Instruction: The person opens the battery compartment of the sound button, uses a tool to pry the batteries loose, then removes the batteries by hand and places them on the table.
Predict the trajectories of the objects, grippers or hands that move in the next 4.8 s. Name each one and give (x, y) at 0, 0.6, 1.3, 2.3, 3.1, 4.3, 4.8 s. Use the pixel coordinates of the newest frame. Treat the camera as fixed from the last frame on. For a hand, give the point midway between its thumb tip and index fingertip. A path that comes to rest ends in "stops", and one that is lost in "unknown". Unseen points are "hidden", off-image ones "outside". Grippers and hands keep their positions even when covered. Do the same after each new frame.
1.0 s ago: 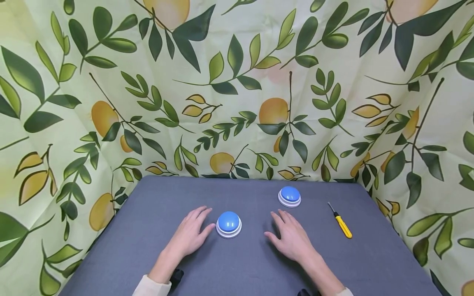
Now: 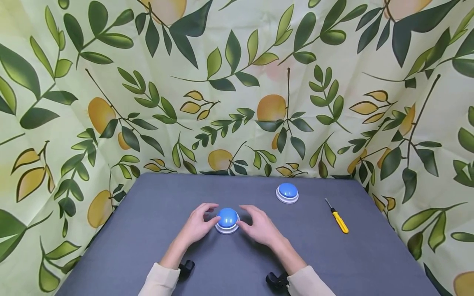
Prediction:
blue and white sound button: (227, 220) (227, 220) (228, 220) (240, 212) (250, 209) (249, 199) (251, 204)
left hand: (221, 214) (224, 218) (226, 222) (238, 211) (248, 207) (245, 199) (250, 201)
right hand: (240, 216) (233, 219) (233, 221) (247, 211) (258, 208) (260, 202) (259, 202)

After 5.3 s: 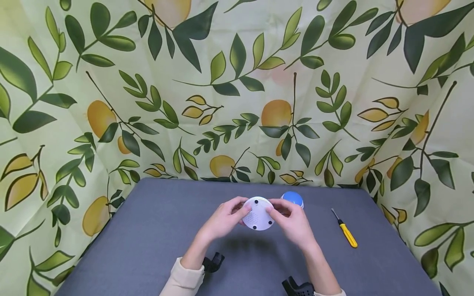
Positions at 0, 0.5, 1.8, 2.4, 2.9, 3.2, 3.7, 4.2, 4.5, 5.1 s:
blue and white sound button: (258, 213) (263, 210) (257, 211) (258, 211) (257, 210) (258, 211) (256, 209) (251, 207) (247, 205) (232, 200)
white battery cover: (263, 210) (269, 204) (263, 205) (264, 205) (264, 205) (264, 206) (263, 204) (256, 199) (255, 196) (257, 189)
left hand: (255, 209) (262, 213) (263, 214) (263, 213) (262, 212) (262, 214) (260, 212) (255, 209) (251, 207) (237, 201)
right hand: (269, 208) (274, 206) (267, 207) (268, 207) (266, 207) (266, 208) (266, 207) (262, 203) (263, 197) (265, 188)

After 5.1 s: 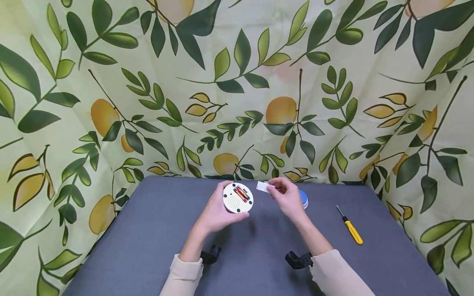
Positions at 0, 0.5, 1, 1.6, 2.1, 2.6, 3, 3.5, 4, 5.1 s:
white battery cover: (264, 187) (260, 190) (254, 198) (251, 203) (250, 202) (254, 204) stops
right hand: (270, 186) (264, 191) (259, 198) (256, 203) (256, 202) (262, 203) (267, 209) (284, 214) (304, 217) (351, 225)

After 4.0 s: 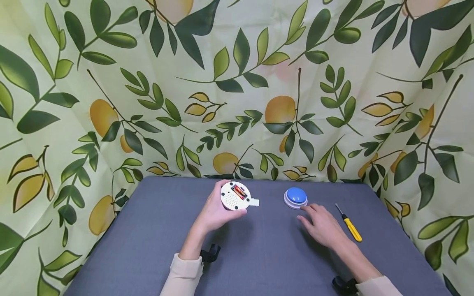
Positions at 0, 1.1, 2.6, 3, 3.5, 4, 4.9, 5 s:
blue and white sound button: (236, 197) (236, 197) (238, 198) (238, 199) (239, 199) (241, 200) stops
yellow-handled screwdriver: (350, 224) (347, 222) (349, 220) (335, 218) (320, 213) (306, 204) (296, 198) (296, 199)
left hand: (239, 198) (240, 198) (241, 199) (242, 199) (243, 199) (245, 201) stops
right hand: (303, 216) (350, 223) (356, 223) (341, 218) (324, 214) (311, 206) (302, 201) (302, 201)

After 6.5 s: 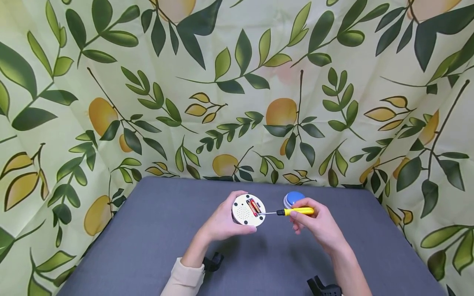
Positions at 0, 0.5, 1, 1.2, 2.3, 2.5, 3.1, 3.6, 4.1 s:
yellow-handled screwdriver: (287, 212) (290, 213) (289, 214) (289, 214) (288, 212) (287, 211) (290, 211) (294, 205) (292, 206)

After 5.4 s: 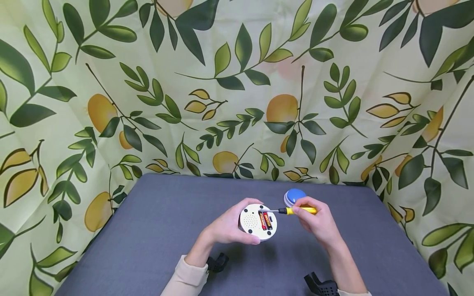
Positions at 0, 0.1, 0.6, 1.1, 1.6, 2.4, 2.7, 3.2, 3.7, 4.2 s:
blue and white sound button: (258, 222) (258, 223) (259, 224) (260, 224) (257, 219) (253, 214) stops
yellow-handled screwdriver: (290, 211) (290, 211) (291, 212) (291, 212) (289, 208) (298, 197) (306, 204) (327, 209) (343, 212) (344, 215)
left hand: (264, 225) (265, 226) (266, 227) (266, 227) (263, 222) (258, 216) stops
right hand: (297, 211) (297, 212) (297, 212) (297, 213) (296, 208) (305, 198) (312, 206) (336, 212) (351, 216) (351, 218)

